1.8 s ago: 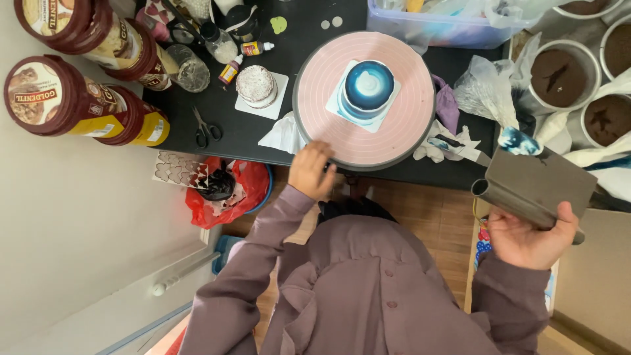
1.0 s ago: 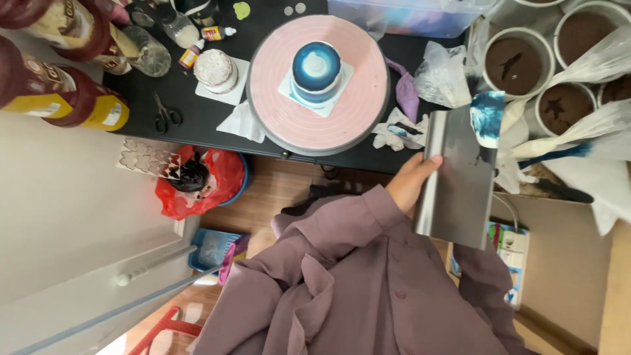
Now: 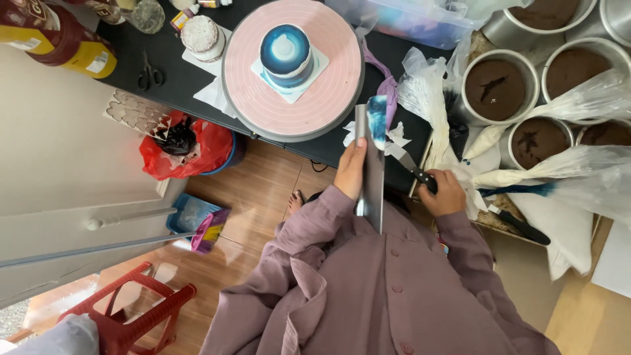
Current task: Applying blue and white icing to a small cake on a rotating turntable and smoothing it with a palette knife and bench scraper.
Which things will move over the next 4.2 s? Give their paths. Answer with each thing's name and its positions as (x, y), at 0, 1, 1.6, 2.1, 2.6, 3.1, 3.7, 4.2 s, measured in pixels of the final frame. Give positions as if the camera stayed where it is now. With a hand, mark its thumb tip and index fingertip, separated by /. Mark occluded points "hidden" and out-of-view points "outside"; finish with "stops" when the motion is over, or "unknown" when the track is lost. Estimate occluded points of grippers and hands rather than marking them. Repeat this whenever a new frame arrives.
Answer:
metal bench scraper: (372, 166) (376, 155) (362, 137) (360, 132) (360, 134) (389, 166) (388, 157) (396, 159)
black-handled palette knife: (407, 163) (429, 167) (476, 201) (423, 195) (420, 189) (492, 180) (474, 187) (465, 179)
left hand: (361, 141)/(374, 143) (362, 134)/(356, 138) (345, 115)/(341, 118) (332, 116)/(337, 123) (330, 124)/(334, 128) (368, 155)/(367, 159) (372, 156)/(370, 166) (380, 158)/(379, 182)
right hand: (423, 185)/(427, 172) (445, 191)/(459, 175) (481, 226)/(496, 214) (442, 225)/(447, 209) (437, 214)/(445, 198) (489, 212)/(496, 202) (486, 209)/(495, 201) (486, 198)/(486, 199)

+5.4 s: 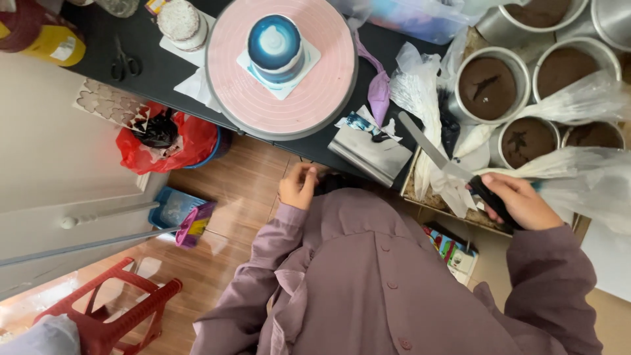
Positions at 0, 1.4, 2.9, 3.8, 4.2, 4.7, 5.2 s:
black-handled palette knife: (456, 173) (376, 51) (386, 31) (428, 61) (446, 163) (426, 198) (446, 195)
pink cake turntable: (282, 65) (306, 61) (298, 55) (305, 62) stops
blue and white iced cake on square board: (275, 46) (309, 49) (299, 41) (302, 48) stops
left hand: (316, 168)/(316, 166) (247, 104)/(243, 95) (250, 108)/(250, 100) (261, 114)/(260, 103) (259, 109)/(256, 95) stops
right hand: (487, 177)/(471, 184) (407, 40)/(420, 32) (407, 43)/(414, 26) (454, 70)/(463, 56) (474, 175)/(478, 172) (434, 215)/(444, 214) (451, 212)/(457, 212)

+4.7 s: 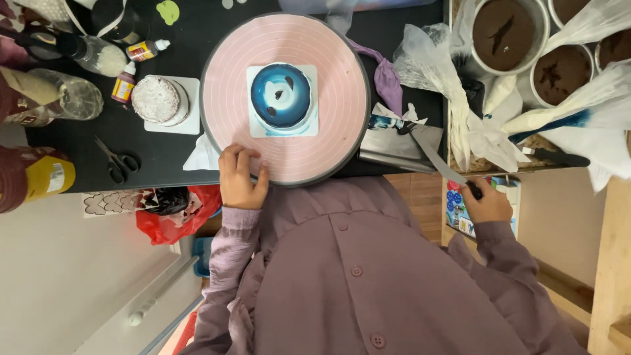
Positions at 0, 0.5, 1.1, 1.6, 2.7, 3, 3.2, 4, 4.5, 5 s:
black-handled palette knife: (447, 172) (467, 164) (500, 83) outside (366, 47) (368, 48) (366, 48) (369, 48) stops
pink cake turntable: (285, 100) (285, 100) (278, 102) (268, 101) (276, 101) stops
blue and white iced cake on square board: (281, 96) (281, 96) (275, 97) (266, 95) (274, 93) (273, 93) (271, 94) (276, 91) stops
left hand: (265, 164)/(256, 157) (263, 165)/(254, 158) (289, 184)/(288, 176) (289, 193)/(286, 183) (291, 187)/(287, 177) (261, 177)/(254, 168) (277, 186)/(271, 175) (253, 179)/(245, 170) (252, 178)/(243, 168) (250, 179)/(241, 168)
right hand: (462, 186)/(469, 180) (478, 180)/(483, 176) (555, 133)/(543, 105) (573, 41)/(546, 45) (400, 9)/(399, 15) (402, 9)/(399, 15) (399, 11)/(397, 14) (403, 10)/(405, 11) stops

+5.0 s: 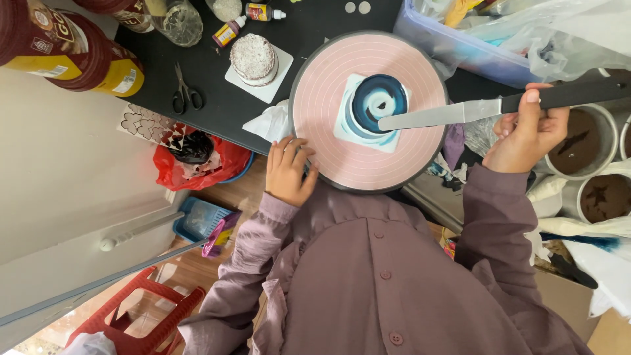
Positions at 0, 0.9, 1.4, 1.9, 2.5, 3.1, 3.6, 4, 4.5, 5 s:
metal bench scraper: (437, 194) (437, 194) (437, 194) (437, 194) (437, 194) (437, 194) (437, 194) (437, 194) (431, 206) (420, 208)
black-handled palette knife: (483, 109) (483, 108) (482, 106) (483, 103) (485, 101) (576, 93) (623, 197) (553, 185) (613, 268) (612, 302)
pink cake turntable: (369, 111) (369, 111) (370, 112) (370, 110) (370, 112) (368, 108) (368, 112) (355, 140) stops
blue and white iced cake on square board: (378, 106) (379, 106) (378, 107) (378, 108) (378, 108) (377, 104) (374, 107) (360, 137) stops
left hand: (318, 167)/(315, 154) (314, 161)/(313, 151) (315, 169)/(316, 156) (309, 164)/(307, 152) (316, 170)/(314, 152) (337, 189)/(339, 177) (315, 148)/(309, 142) (397, 239)/(401, 235) (413, 198)/(399, 209) (396, 200)/(381, 195)
right hand: (535, 91)/(533, 93) (534, 90)/(533, 91) (533, 88)/(532, 92) (537, 86)/(532, 90) (540, 85)/(535, 88) (629, 135)/(600, 135) outside/(609, 227) (519, 230)/(545, 208) (563, 290)/(584, 284) (573, 325)/(591, 318)

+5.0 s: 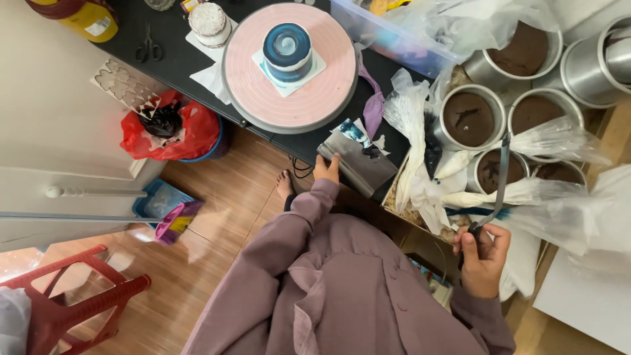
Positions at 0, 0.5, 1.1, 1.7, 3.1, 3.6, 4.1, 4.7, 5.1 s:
metal bench scraper: (357, 161) (361, 171) (349, 182) (341, 179) (334, 177) (304, 160) (299, 134) (391, 81) (340, 55)
black-handled palette knife: (496, 209) (437, 256) (424, 250) (426, 242) (429, 154) (383, 133) (373, 119) (319, 81) (319, 81)
pink cake turntable: (290, 68) (290, 68) (290, 68) (290, 68) (290, 68) (290, 68) (290, 68) (290, 68) (277, 59)
blue and white iced cake on square board: (288, 51) (288, 51) (288, 51) (288, 51) (288, 51) (288, 51) (288, 51) (288, 51) (272, 41)
left hand: (337, 153)/(327, 154) (334, 143)/(336, 142) (304, 152)/(317, 152) (292, 155)/(311, 149) (285, 152)/(305, 148) (252, 149)/(275, 140) (249, 144)/(265, 132) (302, 123)/(302, 117) (255, 114)/(258, 114)
right hand: (466, 234)/(482, 229) (443, 270)/(451, 255) (424, 248)/(435, 235) (433, 244)/(444, 232) (434, 178)/(451, 172) (395, 157)/(401, 147) (391, 151)/(402, 136) (381, 108)/(374, 108) (334, 85)/(343, 68)

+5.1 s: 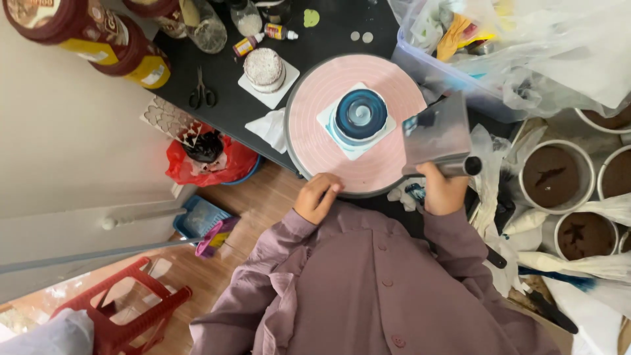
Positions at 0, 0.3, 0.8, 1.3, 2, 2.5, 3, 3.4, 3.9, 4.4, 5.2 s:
metal bench scraper: (438, 136) (423, 129) (415, 131) (417, 135) (419, 138) (419, 140) (418, 141) (419, 142) (522, 163) (347, 135) (343, 160)
black-handled palette knife: (477, 245) (477, 245) (477, 245) (477, 245) (477, 245) (477, 245) (477, 245) (477, 245) (477, 245) (450, 204) (487, 192)
pink cake turntable: (357, 125) (357, 126) (357, 128) (362, 125) (364, 123) (364, 124) (365, 122) (365, 122) (365, 115) stops
blue and white iced cake on square board: (360, 116) (361, 117) (363, 120) (368, 118) (368, 114) (367, 116) (368, 113) (368, 111) (375, 98) stops
left hand: (337, 188)/(338, 187) (315, 165)/(308, 152) (313, 164)/(312, 155) (343, 193)/(343, 188) (326, 173)/(324, 162) (328, 177)/(326, 165) (331, 181)/(328, 169) (343, 191)/(343, 184) (425, 204)/(437, 197) (317, 110)/(349, 100) (311, 138)/(317, 127)
right hand: (425, 164)/(438, 148) (410, 159)/(420, 145) (402, 161)/(410, 144) (405, 166)/(412, 154) (406, 170)/(412, 158) (406, 172)/(414, 159) (406, 173)/(414, 160) (407, 175)/(415, 160) (551, 206)/(532, 162) (468, 233)/(476, 214) (480, 215)/(503, 200)

